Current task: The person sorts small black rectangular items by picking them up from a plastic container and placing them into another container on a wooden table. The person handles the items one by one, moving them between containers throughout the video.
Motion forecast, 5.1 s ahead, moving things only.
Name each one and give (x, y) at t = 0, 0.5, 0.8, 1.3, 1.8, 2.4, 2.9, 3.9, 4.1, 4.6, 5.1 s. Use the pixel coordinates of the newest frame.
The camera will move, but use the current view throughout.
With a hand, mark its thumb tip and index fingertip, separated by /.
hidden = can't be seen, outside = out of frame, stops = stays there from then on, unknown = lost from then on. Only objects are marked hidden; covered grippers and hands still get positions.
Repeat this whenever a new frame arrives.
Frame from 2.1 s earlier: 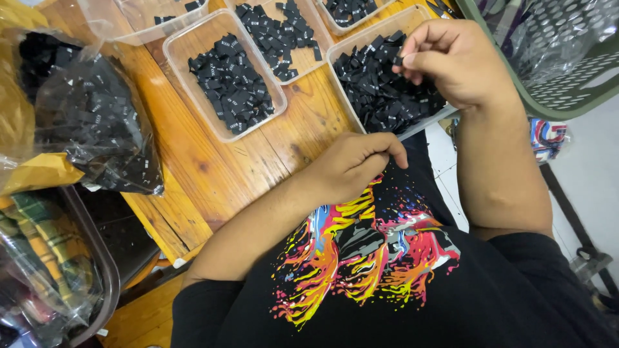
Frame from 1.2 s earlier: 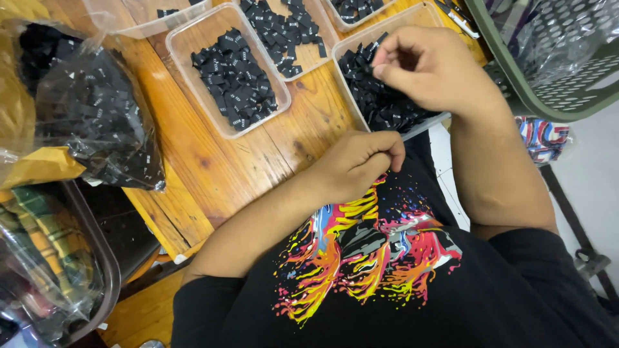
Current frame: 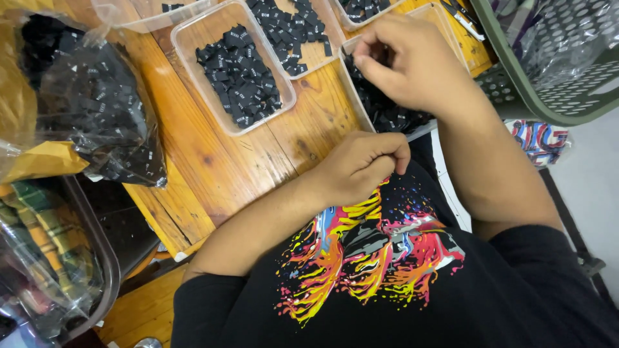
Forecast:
small black label: hidden hidden hidden hidden hidden (376, 39) (393, 40) (405, 107) (403, 108) (399, 111) (421, 117)
bunch of small black labels: hidden hidden hidden hidden hidden hidden hidden (360, 119) (370, 108) (359, 119) (362, 122)
left hand: (386, 161)/(398, 173) (384, 160)/(396, 172) (396, 171)/(402, 183) (396, 175)/(399, 184) (397, 173)/(400, 183) (396, 170)/(399, 180) (372, 128)/(392, 135) (386, 111)/(388, 108) (370, 111)/(371, 112) (370, 126)/(369, 125) (371, 133)/(377, 132)
right hand: (360, 57)/(361, 57) (341, 29)/(329, 15) (397, 38)/(389, 23) (378, 51)/(367, 32) (375, 44)/(369, 40) (380, 38)/(382, 41) (396, 41)/(395, 38) (409, 115)/(405, 92) (412, 112)/(406, 90) (409, 112)/(408, 93) (426, 114)/(423, 127)

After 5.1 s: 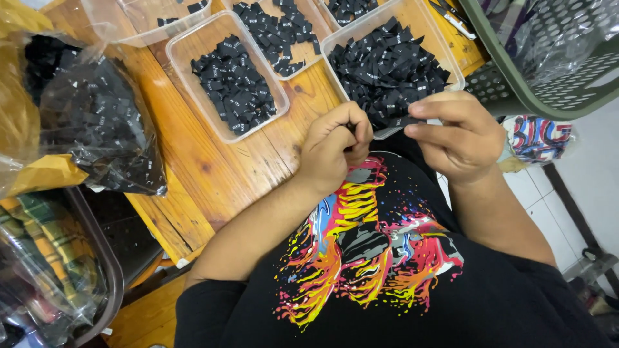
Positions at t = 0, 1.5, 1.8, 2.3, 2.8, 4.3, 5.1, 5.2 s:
small black label: hidden (355, 44) (360, 47) (381, 44) (379, 80) hidden hidden hidden
left hand: (358, 138)/(364, 137) (360, 110)/(345, 141) (362, 111)/(344, 141) (361, 110)/(346, 140) (361, 109)/(348, 138) (382, 119)/(364, 145) stops
right hand: (410, 118)/(408, 130) (352, 51)/(356, 45) (357, 55)/(362, 49) (376, 51)/(368, 47) (377, 85)/(384, 79) (373, 129)/(376, 126) stops

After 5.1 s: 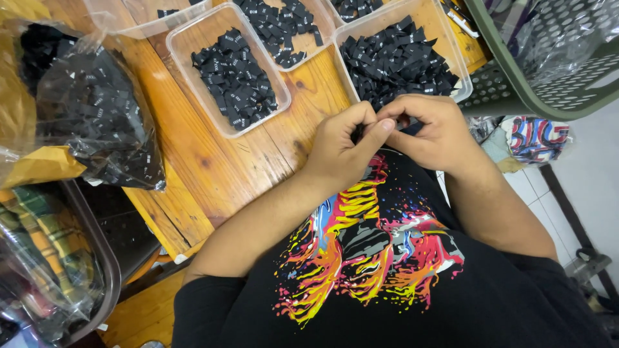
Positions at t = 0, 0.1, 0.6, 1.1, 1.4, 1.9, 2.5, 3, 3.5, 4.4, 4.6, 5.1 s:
bunch of small black labels: (357, 133) (357, 133) (357, 133) (357, 133) (356, 131) (330, 123) (329, 123) (335, 130) (331, 125) (316, 124) (317, 124) hidden
small black label: hidden hidden hidden hidden hidden hidden hidden hidden hidden hidden (369, 65) (382, 64)
left hand: (389, 117)/(368, 143) (390, 116)/(368, 142) (388, 117)/(368, 142) (390, 118)/(368, 141) (380, 113)/(370, 141) (356, 113)/(340, 134) (356, 124)/(338, 132) (371, 121)/(341, 140) (360, 110)/(339, 135) (338, 104)/(326, 129) (339, 103)/(327, 132) (331, 93)/(337, 129)
right hand: (376, 128)/(378, 123) (376, 128)/(377, 123) (375, 128)/(376, 123) (375, 127)/(377, 124) (382, 119)/(384, 117) (424, 66)/(423, 53) (393, 110)/(394, 96) (381, 93)/(359, 62) (395, 70)/(383, 48) (367, 70)/(372, 67) (366, 72)/(380, 67) (385, 73)/(390, 73)

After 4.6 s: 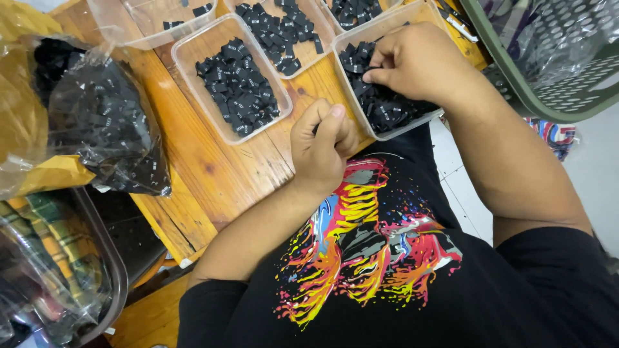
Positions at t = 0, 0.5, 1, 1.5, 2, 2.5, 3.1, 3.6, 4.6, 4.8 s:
bunch of small black labels: (316, 130) hidden hidden hidden hidden (360, 130) (373, 140) (371, 144) (368, 141) (362, 145)
small black label: (368, 71) (381, 70) (385, 125) (372, 131) hidden hidden hidden hidden hidden hidden
left hand: (338, 109)/(327, 137) (330, 99)/(336, 134) (371, 116)/(380, 128) (363, 112)/(364, 132) (383, 122)/(393, 141) (360, 107)/(363, 129) (396, 132)/(416, 130) (378, 151)/(382, 150) (373, 155)/(380, 153) (368, 152)/(371, 151)
right hand: (366, 78)/(380, 72) (383, 78)/(388, 78) (390, 135)/(398, 117) (421, 91)/(431, 75) (432, 72)/(440, 57) (473, 42)/(476, 22) (452, 45)/(451, 20) (454, 65)/(448, 44) (460, 53)/(457, 37) (464, 49)/(460, 34)

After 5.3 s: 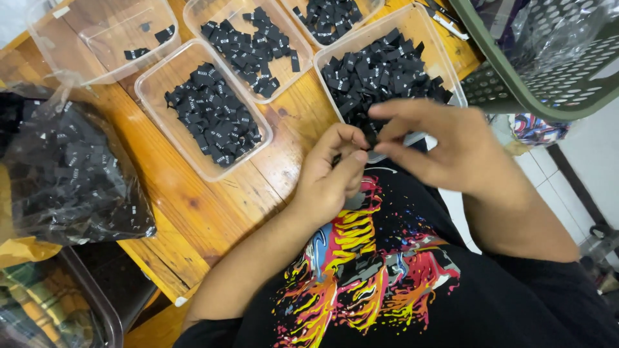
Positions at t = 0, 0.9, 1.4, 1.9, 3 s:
bunch of small black labels: (338, 159) (357, 187) (355, 186) (352, 185) hidden
left hand: (364, 153)/(363, 147) (363, 176)/(366, 186) (359, 188)/(358, 194) (361, 183)/(358, 191) (360, 145)/(349, 175)
right hand: (382, 146)/(376, 108) (367, 122)/(346, 86) (391, 89)/(395, 72) (353, 101)/(326, 74) (347, 73)/(354, 66)

